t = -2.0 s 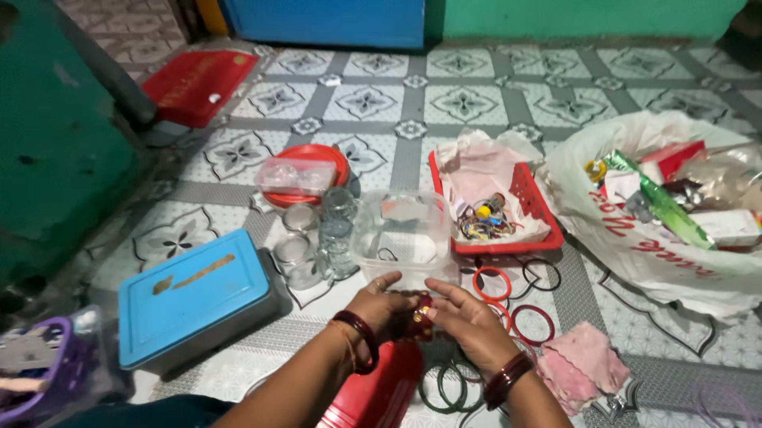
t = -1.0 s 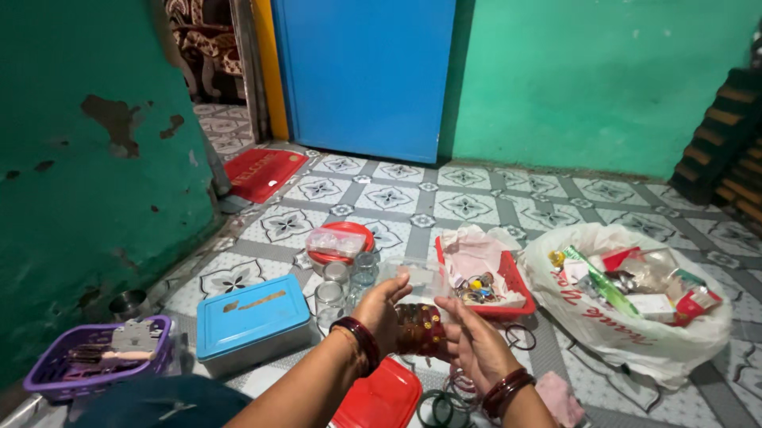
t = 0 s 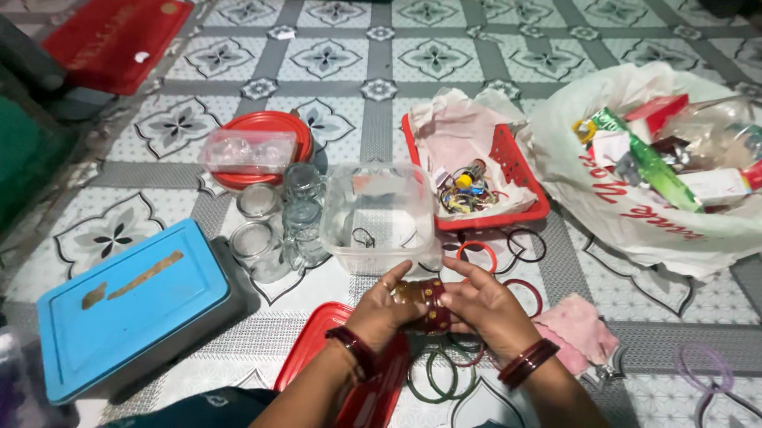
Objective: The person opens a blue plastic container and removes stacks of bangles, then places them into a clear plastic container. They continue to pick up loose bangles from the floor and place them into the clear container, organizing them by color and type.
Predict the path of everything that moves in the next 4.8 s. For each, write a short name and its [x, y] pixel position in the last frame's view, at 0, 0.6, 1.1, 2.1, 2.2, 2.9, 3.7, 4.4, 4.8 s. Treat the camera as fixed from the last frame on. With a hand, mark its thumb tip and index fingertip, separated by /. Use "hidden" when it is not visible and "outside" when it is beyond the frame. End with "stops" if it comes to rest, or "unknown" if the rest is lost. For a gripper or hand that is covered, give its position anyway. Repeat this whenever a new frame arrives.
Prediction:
maroon bangle stack with gold dots: [435, 306] [428, 287] [441, 274] [432, 261] [434, 251] [394, 236] [365, 225] [355, 220] hidden
amber bangle stack: [410, 297] [404, 295] [400, 293] [401, 273] [395, 270] [351, 250] [335, 238] stops
left hand: [421, 308]/[411, 263] [421, 304]/[416, 269] [408, 294]/[401, 263] [410, 283]/[409, 246] [399, 275]/[402, 240] [350, 238]/[350, 214] [338, 236]/[335, 216] stops
right hand: [448, 298]/[444, 265] [454, 303]/[451, 262] [468, 293]/[463, 257] [443, 293]/[437, 282] [446, 285]/[440, 273] [392, 270]/[396, 269] [376, 234]/[374, 242] [366, 239]/[358, 239] [358, 252]/[365, 251]

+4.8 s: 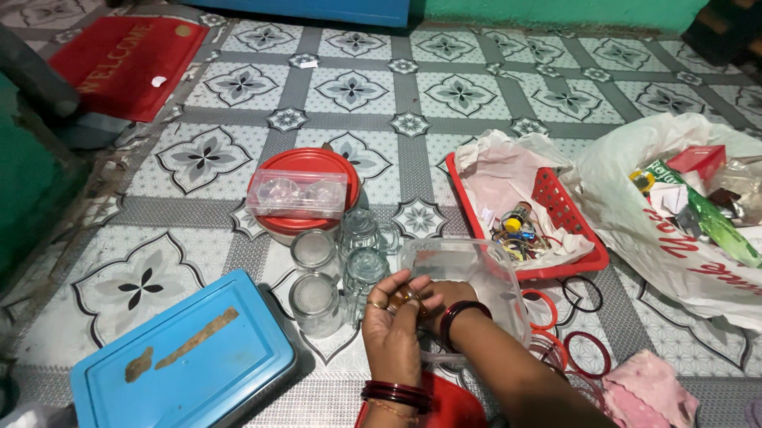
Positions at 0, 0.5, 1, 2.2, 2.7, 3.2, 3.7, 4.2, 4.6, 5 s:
amber bangle stack: [407, 300] [409, 301] [427, 305] [403, 293] [414, 299] [412, 297] [412, 299] [413, 299] [426, 309] [430, 305]
left hand: [412, 300]/[407, 276] [412, 300]/[407, 276] [414, 288]/[417, 266] [412, 285]/[411, 264] [393, 282]/[406, 265] [373, 284]/[405, 264] [364, 288]/[402, 264] [366, 287]/[404, 262] [357, 274]/[415, 259] [366, 270]/[426, 259]
right hand: [417, 309]/[421, 307] [419, 305]/[423, 299] [433, 275]/[426, 279] [428, 339]/[433, 326] [432, 313]/[440, 323] [445, 248]/[448, 257] [444, 243]/[446, 252] [439, 275]/[447, 284] [450, 300]/[416, 271] [442, 336]/[421, 282]

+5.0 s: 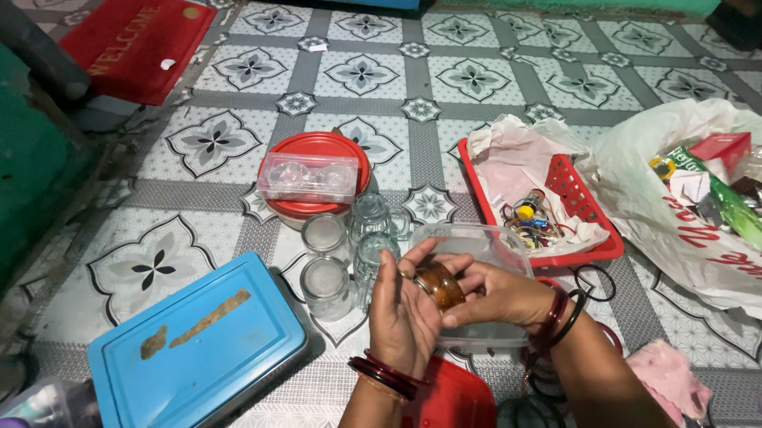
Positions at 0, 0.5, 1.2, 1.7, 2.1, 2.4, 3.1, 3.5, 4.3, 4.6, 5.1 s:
amber bangle stack: [439, 288] [449, 275] [434, 280] [458, 264] [467, 287] [467, 282] [477, 278] stops
left hand: [376, 251]/[437, 241] [422, 257]/[412, 245] [419, 261]/[421, 248] [436, 277]/[413, 247] [469, 333]/[446, 288] [475, 352]/[442, 297] [463, 348]/[460, 292] [536, 396]/[562, 358] [544, 400]/[558, 364] [537, 421]/[535, 375] [537, 414]/[531, 367]
right hand: [451, 319]/[430, 267] [452, 310]/[434, 253] [457, 302]/[444, 286] [470, 295]/[467, 285] [477, 307]/[480, 302] [483, 297]/[481, 295] [517, 295]/[509, 279] [570, 370]/[568, 346] [565, 358]/[566, 349] [556, 350]/[563, 340] [550, 359]/[543, 341]

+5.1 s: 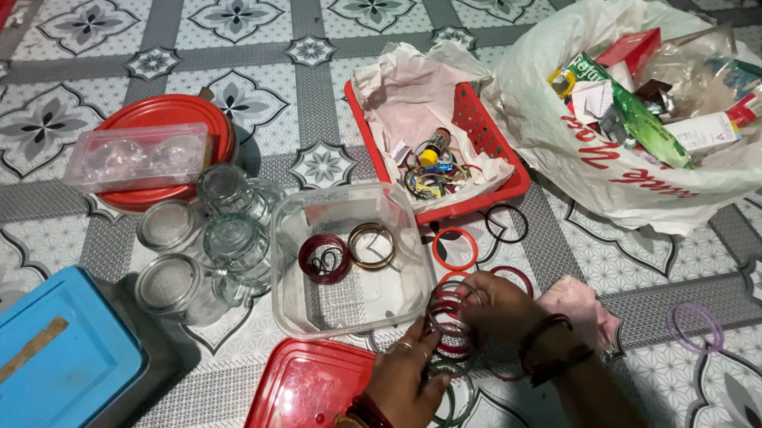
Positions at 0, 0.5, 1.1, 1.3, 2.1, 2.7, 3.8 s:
red bangle bunch with gold trim: [451, 319] [444, 331] [436, 328] [427, 328] [428, 346] [445, 319] [393, 265]
single dark red bangle: [510, 285] [510, 285] [510, 285] [510, 285] [510, 285] [501, 280] [402, 260]
dark bangle pair: [454, 342] [453, 349] [446, 346] [445, 357] [460, 383] stops
left hand: [442, 381]/[435, 331] [427, 353]/[417, 322] [416, 341]/[408, 320] [416, 344]/[411, 327] [406, 339]/[400, 324] [433, 340]/[425, 327] [407, 299]/[411, 289]
right hand: [461, 314]/[455, 295] [461, 331]/[440, 312] [461, 326]/[435, 310] [453, 335]/[430, 319] [471, 299]/[464, 293] [495, 291]/[503, 297] [426, 309]/[422, 286]

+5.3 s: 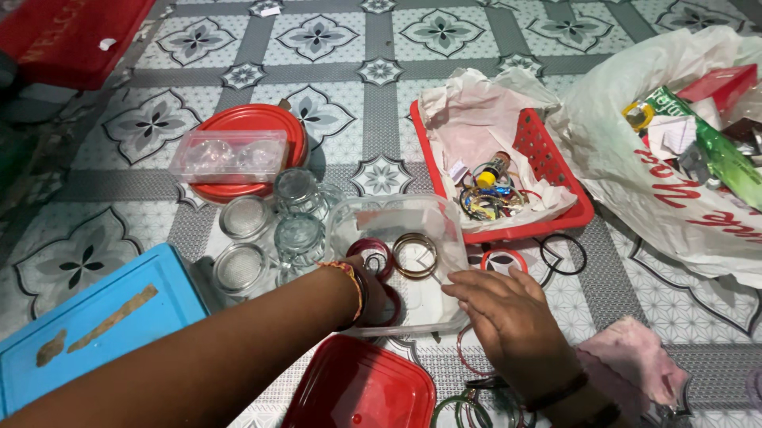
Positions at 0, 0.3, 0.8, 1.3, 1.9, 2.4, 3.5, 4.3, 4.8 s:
pair of orange bangles: [504, 265] [504, 265] [504, 265] [532, 300] [577, 276] [535, 294] [429, 303] stops
left hand: [361, 319]/[356, 311] [382, 300]/[383, 282] [538, 353]/[541, 329] [531, 350]/[526, 300] [538, 242]/[502, 234] [508, 250]/[487, 220] [409, 320]/[446, 265] [400, 322]/[439, 272] [391, 316]/[406, 268]
right hand: [467, 311]/[450, 288] [511, 282]/[499, 261] [502, 318]/[502, 277] [524, 301]/[536, 299] [552, 279]/[553, 239] [511, 287]/[511, 240] [462, 335]/[453, 299] [462, 334]/[454, 304] [460, 336]/[455, 305]

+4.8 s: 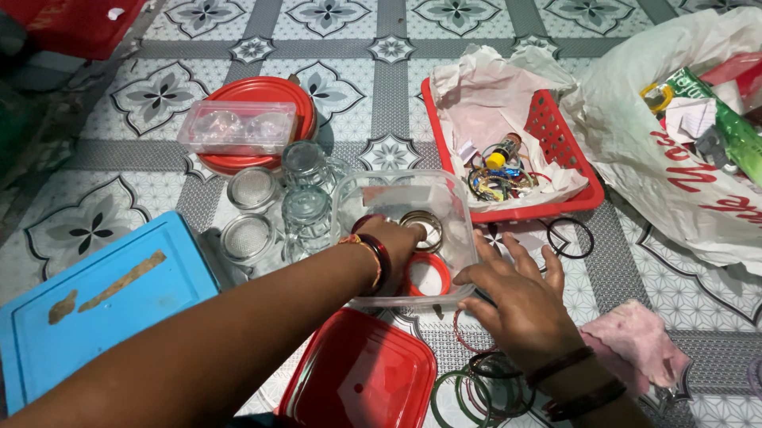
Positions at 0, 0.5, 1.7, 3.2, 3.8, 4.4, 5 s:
pair of orange bangles: [426, 276] [426, 276] [426, 276] [426, 276] [444, 284] [429, 273] [429, 273]
left hand: [397, 288]/[413, 243] [407, 305]/[405, 250] [410, 257]/[409, 246] [420, 263]/[428, 247] [424, 281]/[439, 272] [396, 232]/[427, 228] [520, 279]/[542, 260]
right hand: [464, 309]/[462, 279] [465, 307]/[461, 281] [463, 306]/[460, 280] [464, 303]/[460, 279] [465, 306]/[461, 282] [495, 284]/[492, 231] [527, 301]/[522, 298]

